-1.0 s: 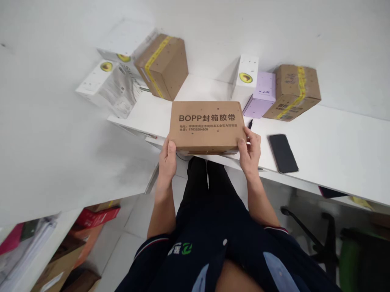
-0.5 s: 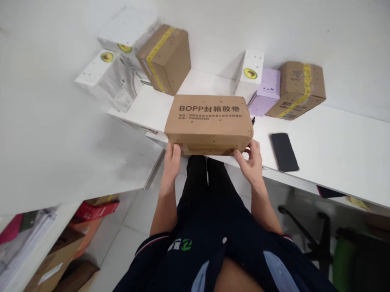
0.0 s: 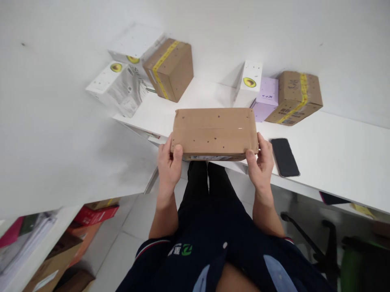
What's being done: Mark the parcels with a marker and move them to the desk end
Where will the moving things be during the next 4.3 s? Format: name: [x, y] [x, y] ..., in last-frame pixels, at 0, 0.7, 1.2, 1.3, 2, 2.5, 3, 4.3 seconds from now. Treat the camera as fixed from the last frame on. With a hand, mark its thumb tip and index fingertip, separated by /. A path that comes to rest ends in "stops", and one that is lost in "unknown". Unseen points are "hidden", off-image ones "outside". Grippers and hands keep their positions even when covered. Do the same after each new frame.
brown BOPP tape cardboard box: [214, 134] [215, 131] [216, 131] [215, 129] [216, 126] [216, 127] [217, 127] [217, 123]
black marker pen: [245, 149] [245, 149] [245, 149] [245, 149] [245, 149] [245, 149] [245, 149] [304, 108]
right hand: [248, 153]/[259, 132] [246, 142]/[253, 128] [247, 140]/[253, 126] [247, 138]/[252, 124] [248, 136]/[252, 122] [290, 157]/[301, 154] [259, 141]/[257, 133] [273, 101]/[265, 102]

